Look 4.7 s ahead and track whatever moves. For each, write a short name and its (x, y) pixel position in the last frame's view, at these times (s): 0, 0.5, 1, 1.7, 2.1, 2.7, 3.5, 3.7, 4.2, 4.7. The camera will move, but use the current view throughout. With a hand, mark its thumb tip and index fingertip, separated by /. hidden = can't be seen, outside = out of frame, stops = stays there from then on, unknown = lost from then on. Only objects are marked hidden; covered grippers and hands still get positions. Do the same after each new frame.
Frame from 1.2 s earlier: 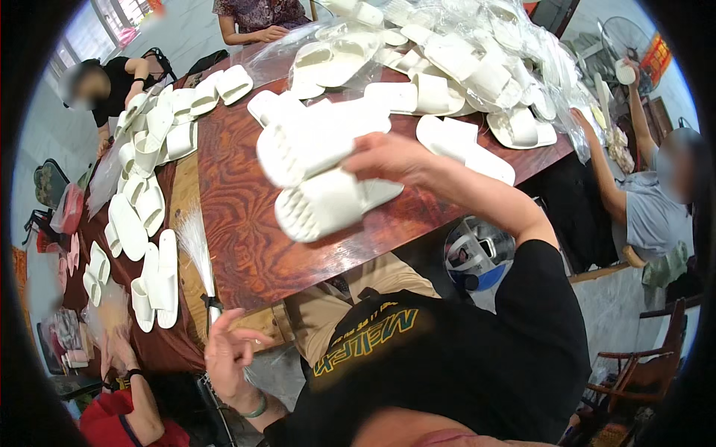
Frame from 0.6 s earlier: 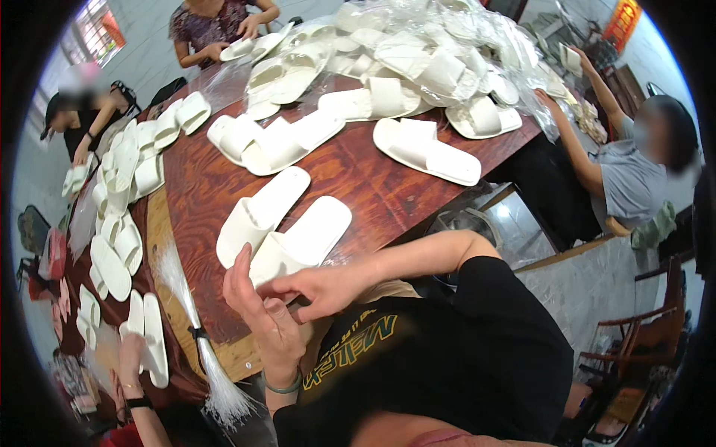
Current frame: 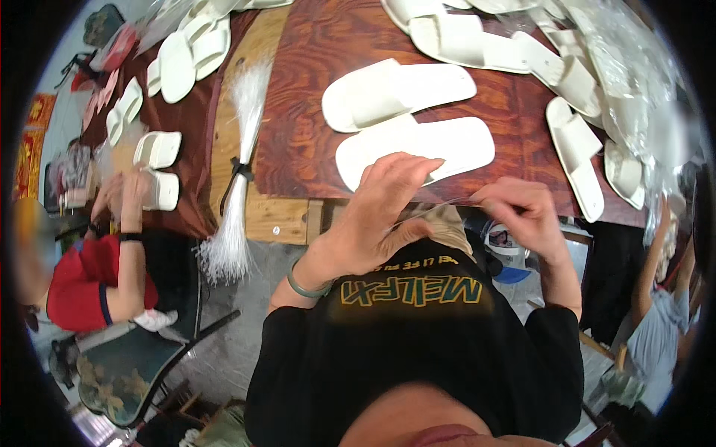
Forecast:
white slide slipper: (416, 148) (406, 157) stops
thin clear plastic tie: (442, 205) (449, 149) (471, 149) (421, 132) (342, 149) (423, 112) (426, 109) (419, 111) (426, 111) (423, 107)
left hand: (424, 211)/(431, 159) (357, 172)/(351, 153) (358, 175)/(348, 152) (355, 165)/(353, 156) (315, 141)/(319, 146) (299, 92)/(314, 88) (342, 101)/(339, 91) (345, 104)/(341, 89) (349, 111)/(341, 89) (349, 109)/(343, 84)
right hand: (489, 201)/(481, 194) (477, 148)/(474, 143) (494, 144)/(491, 142) (417, 139)/(408, 138) (489, 141)/(480, 132) (475, 112)/(459, 97) (465, 112)/(451, 104) (443, 99)/(432, 94) (468, 119)/(459, 111) (425, 89)/(418, 89)

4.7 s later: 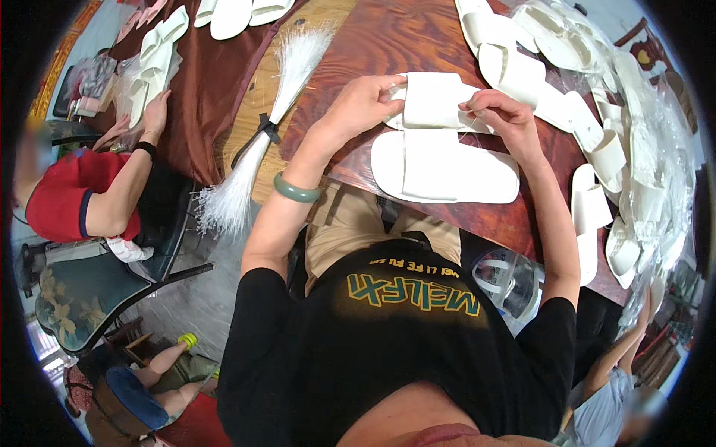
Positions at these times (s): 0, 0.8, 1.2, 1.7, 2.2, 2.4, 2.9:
thin clear plastic tie: (472, 130) (468, 129) (465, 128) (377, 84) (380, 91) (390, 98) (390, 81)
left hand: (400, 105)/(401, 79) (380, 72)/(382, 64) (391, 76)/(382, 77) (370, 75)/(373, 78) (376, 85)/(387, 89) (385, 82)/(394, 85) (372, 75)/(383, 77)
right hand: (479, 113)/(474, 111) (467, 107)/(458, 99) (464, 107)/(457, 98) (384, 88)/(377, 77) (388, 77)/(377, 69) (394, 79)/(387, 73) (411, 64)/(406, 66)

